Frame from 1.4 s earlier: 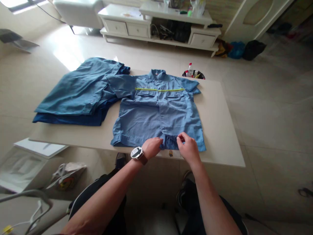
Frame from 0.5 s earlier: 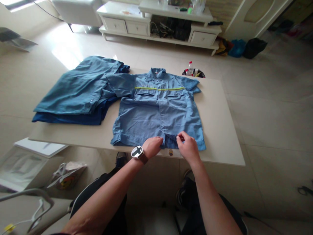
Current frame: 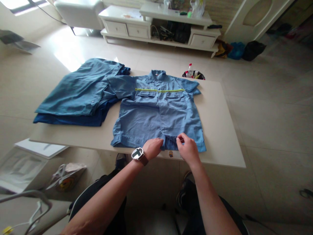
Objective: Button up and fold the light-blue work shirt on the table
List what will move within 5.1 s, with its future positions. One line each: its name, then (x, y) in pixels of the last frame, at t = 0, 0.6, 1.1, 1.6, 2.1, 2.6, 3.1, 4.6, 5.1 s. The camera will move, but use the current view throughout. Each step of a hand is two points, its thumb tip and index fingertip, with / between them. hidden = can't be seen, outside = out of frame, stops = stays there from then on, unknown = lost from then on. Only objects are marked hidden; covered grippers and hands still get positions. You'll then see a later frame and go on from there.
left hand: (159, 148)/(161, 148) (159, 147)/(161, 148) (159, 147)/(161, 148) (161, 148)/(161, 148) (160, 148)/(161, 148) (160, 147)/(161, 149) (160, 147)/(161, 150) (164, 143)/(166, 144) (164, 143)/(166, 144)
right hand: (178, 138)/(177, 141) (177, 139)/(176, 141) (177, 138)/(176, 141) (178, 138)/(176, 141) (178, 138)/(177, 141) (177, 138)/(176, 141) (173, 143)/(172, 146) (171, 140)/(170, 143) (169, 140)/(169, 143)

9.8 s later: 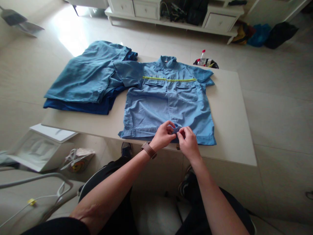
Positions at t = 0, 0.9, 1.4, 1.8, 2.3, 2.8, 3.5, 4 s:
light-blue work shirt with yellow stripe: (168, 101) (168, 100) (169, 101) (168, 101) (169, 100) (167, 102) (169, 111) (169, 111)
left hand: (176, 136)/(175, 129) (174, 139)/(175, 133) (162, 138)/(165, 138) (160, 136)/(161, 139) (157, 134)/(157, 137) (152, 144)/(152, 144) (166, 137)/(167, 136) (167, 139)/(175, 138)
right hand: (179, 133)/(179, 135) (178, 133)/(179, 136) (176, 144)/(176, 140) (177, 145)/(178, 140) (176, 145)/(177, 140) (176, 145)/(177, 140) (176, 149)/(176, 146) (176, 141)/(171, 134)

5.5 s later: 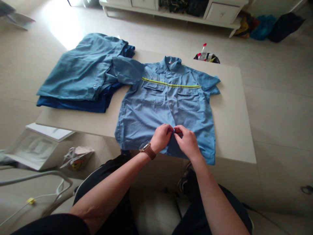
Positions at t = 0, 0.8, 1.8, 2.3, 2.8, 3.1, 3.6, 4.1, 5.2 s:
left hand: (170, 132)/(173, 133) (174, 131)/(170, 126) (173, 129)/(166, 125) (173, 129)/(166, 125) (174, 129)/(166, 124) (173, 128)/(167, 124) (172, 130)/(166, 124) (173, 130)/(167, 123) (177, 132)/(172, 134)
right hand: (175, 134)/(172, 130) (177, 133)/(173, 128) (175, 132)/(173, 130) (175, 131)/(174, 133) (176, 130)/(176, 133) (176, 130)/(176, 133) (175, 130)/(175, 133) (176, 129)/(176, 132) (178, 127)/(179, 130)

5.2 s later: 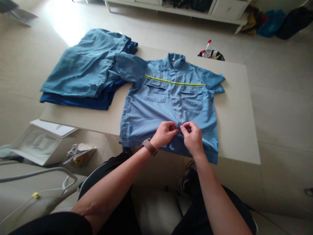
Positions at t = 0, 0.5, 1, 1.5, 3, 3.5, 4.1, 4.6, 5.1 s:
light-blue work shirt with yellow stripe: (172, 106) (172, 106) (172, 110) (172, 110) (172, 113) (172, 116) stops
left hand: (180, 130)/(176, 133) (177, 131)/(176, 132) (181, 131)/(177, 133) (180, 136)/(175, 139) (165, 134)/(167, 132) (167, 133)/(166, 133) (168, 133)/(166, 132) (168, 133)/(169, 131) (175, 129)/(176, 128)
right hand: (181, 126)/(182, 128) (180, 126)/(182, 129) (184, 125)/(184, 126) (182, 128)/(181, 132) (177, 138)/(177, 138) (174, 140)/(169, 130) (175, 137)/(175, 134) (176, 134)/(175, 133) (180, 135)/(178, 133)

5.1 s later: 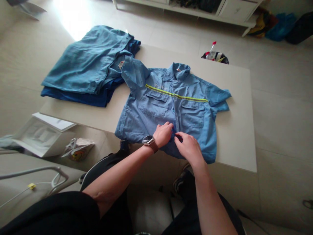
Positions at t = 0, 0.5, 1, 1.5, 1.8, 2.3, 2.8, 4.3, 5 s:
left hand: (171, 131)/(173, 129) (173, 132)/(175, 133) (171, 132)/(174, 133) (172, 132)/(175, 133) (173, 133)/(175, 133) (174, 133)/(176, 133) (174, 132)/(177, 133) (178, 131)/(178, 134) (174, 131)/(175, 131)
right hand: (176, 137)/(174, 135) (178, 139)/(175, 138) (176, 136)/(172, 137) (175, 137)/(172, 127) (175, 137)/(171, 129) (175, 136)/(173, 132) (180, 135)/(178, 127) stops

